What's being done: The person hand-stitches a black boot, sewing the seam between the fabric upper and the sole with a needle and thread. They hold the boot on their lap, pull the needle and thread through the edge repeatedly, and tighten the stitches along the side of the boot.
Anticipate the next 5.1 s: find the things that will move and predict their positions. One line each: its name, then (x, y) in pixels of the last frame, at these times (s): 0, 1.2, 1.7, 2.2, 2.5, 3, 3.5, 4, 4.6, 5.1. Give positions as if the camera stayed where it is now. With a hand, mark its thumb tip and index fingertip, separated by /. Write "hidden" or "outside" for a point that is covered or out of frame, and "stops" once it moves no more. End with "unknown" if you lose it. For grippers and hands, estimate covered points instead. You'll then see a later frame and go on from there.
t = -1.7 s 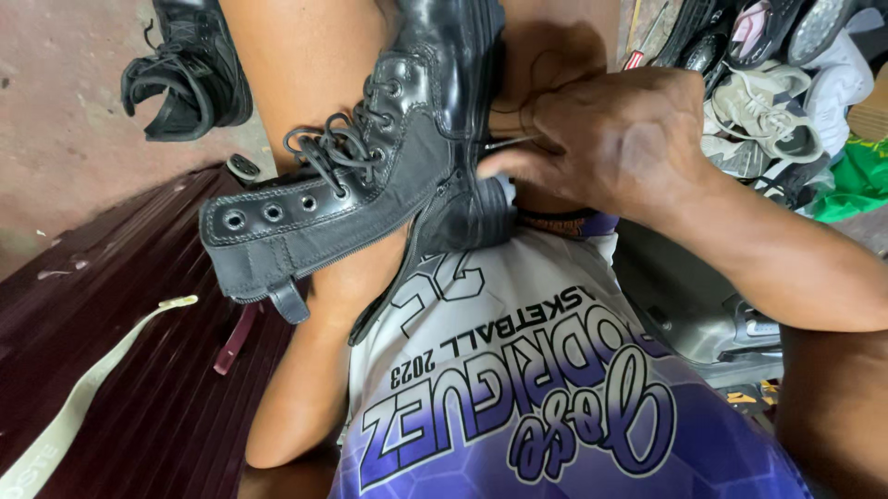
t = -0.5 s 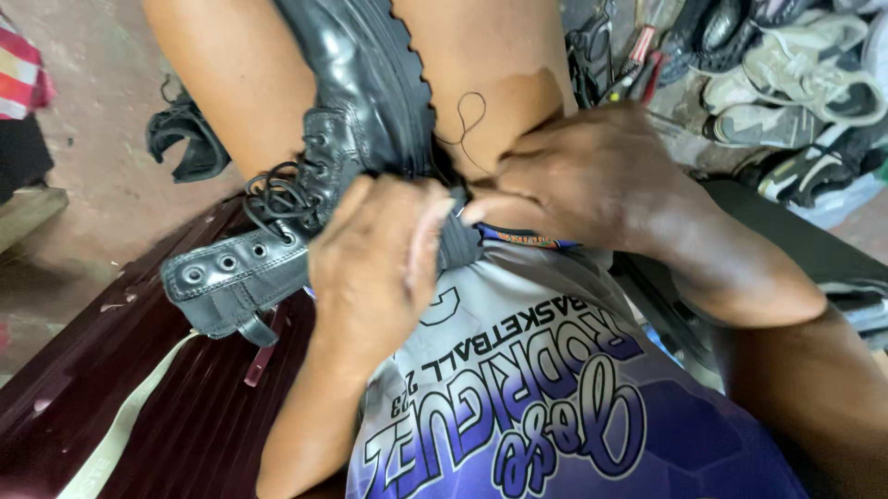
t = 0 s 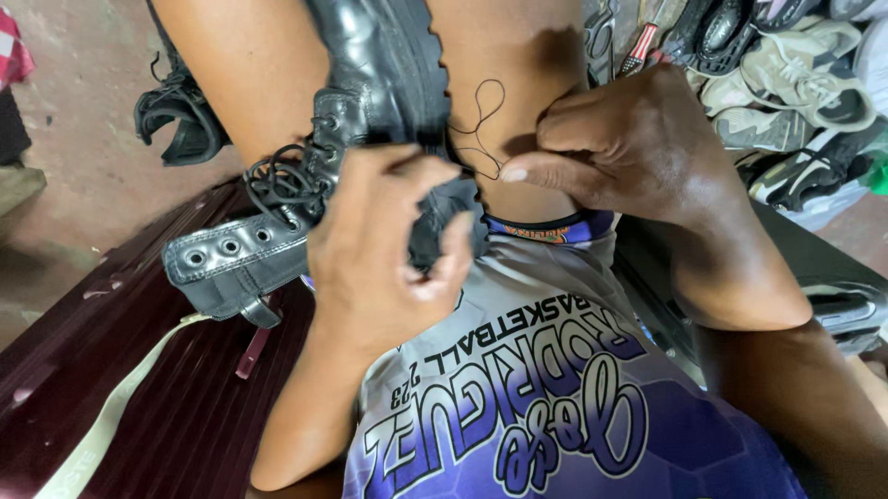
black lace-up boot: (368, 128) (379, 160) (376, 156) (376, 151) (375, 158) (358, 136) (337, 138) (366, 174) (379, 186) (381, 192)
stitching awl with wooden handle: hidden (486, 140) (616, 124) (555, 159) (518, 180) (468, 210) (476, 196) (484, 182) (494, 180) (483, 180)
black sewing thread: (480, 128) (355, 193) (505, 177) (510, 123) (494, 141) (547, 111) (520, 115) (533, 102) (556, 96) (568, 99)
left hand: (454, 211)/(437, 175) (340, 203)/(316, 165) (307, 218)/(292, 157) (312, 214)/(304, 165) (315, 204)/(317, 162) (461, 226)/(424, 110) (474, 228)/(389, 108) (388, 303)/(368, 272) (357, 256)/(360, 261) (261, 280)/(241, 262)
right hand: (518, 178)/(595, 155) (483, 154)/(471, 117) (560, 178)/(566, 176) (767, 83)/(759, 69) (543, 127)/(549, 104) (468, 224)/(474, 203) (776, 64)/(776, 27) (511, 182)/(492, 141) (442, 232)/(454, 135) (424, 225)/(439, 132)

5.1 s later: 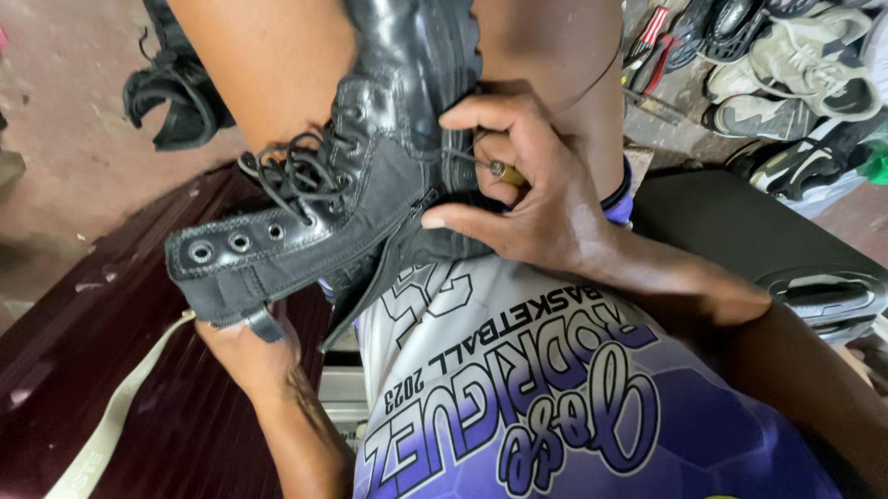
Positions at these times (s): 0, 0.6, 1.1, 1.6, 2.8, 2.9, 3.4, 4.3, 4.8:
black lace-up boot: (388, 180) (377, 181) (382, 191) (384, 180) (388, 177) (397, 168) (424, 179) (364, 179) (357, 186)
stitching awl with wooden handle: (498, 169) (526, 185) (508, 174) (553, 153) (474, 188) (478, 182) (542, 151) (485, 177) (459, 188)
black sewing thread: (590, 86) (568, 88) (587, 91) (521, 123) (559, 62) (562, 66) (589, 72) (561, 89) (561, 89)
left hand: (263, 271)/(241, 252) (381, 223)/(374, 196) (386, 246)/(385, 221) (331, 264)/(320, 239) (341, 275)/(308, 265) (345, 276)/(316, 267) (333, 261)/(287, 231) (396, 231)/(388, 212) (390, 238)/(374, 203)
right hand: (435, 216)/(454, 119) (498, 228)/(509, 96) (498, 197)/(517, 170) (525, 171)/(532, 159) (415, 177)/(444, 175) (420, 172)/(449, 172) (496, 148)/(510, 152) (655, 79)/(616, 73) (507, 203)/(482, 184)

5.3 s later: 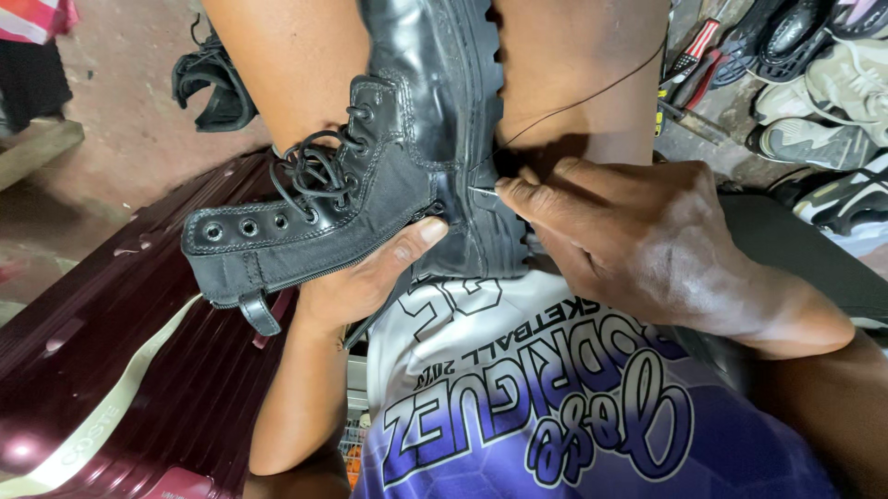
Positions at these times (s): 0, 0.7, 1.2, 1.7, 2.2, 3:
black lace-up boot: (395, 180) (442, 186) (445, 179) (449, 164) (452, 173) (440, 175)
stitching awl with wooden handle: (488, 193) (514, 187) (532, 182) (561, 166) (563, 171) (513, 165)
black sewing thread: (583, 100) (583, 100) (583, 100) (623, 78) (624, 86) (634, 70)
left hand: (430, 234)/(420, 208) (489, 238)/(459, 183) (393, 272)/(370, 241) (426, 252)/(418, 224) (381, 251)/(369, 225) (436, 214)/(429, 192)
right hand: (533, 216)/(509, 186) (559, 208)/(533, 165) (540, 187)/(557, 182) (547, 174)/(566, 160) (544, 179)/(562, 166) (521, 181)/(551, 172)

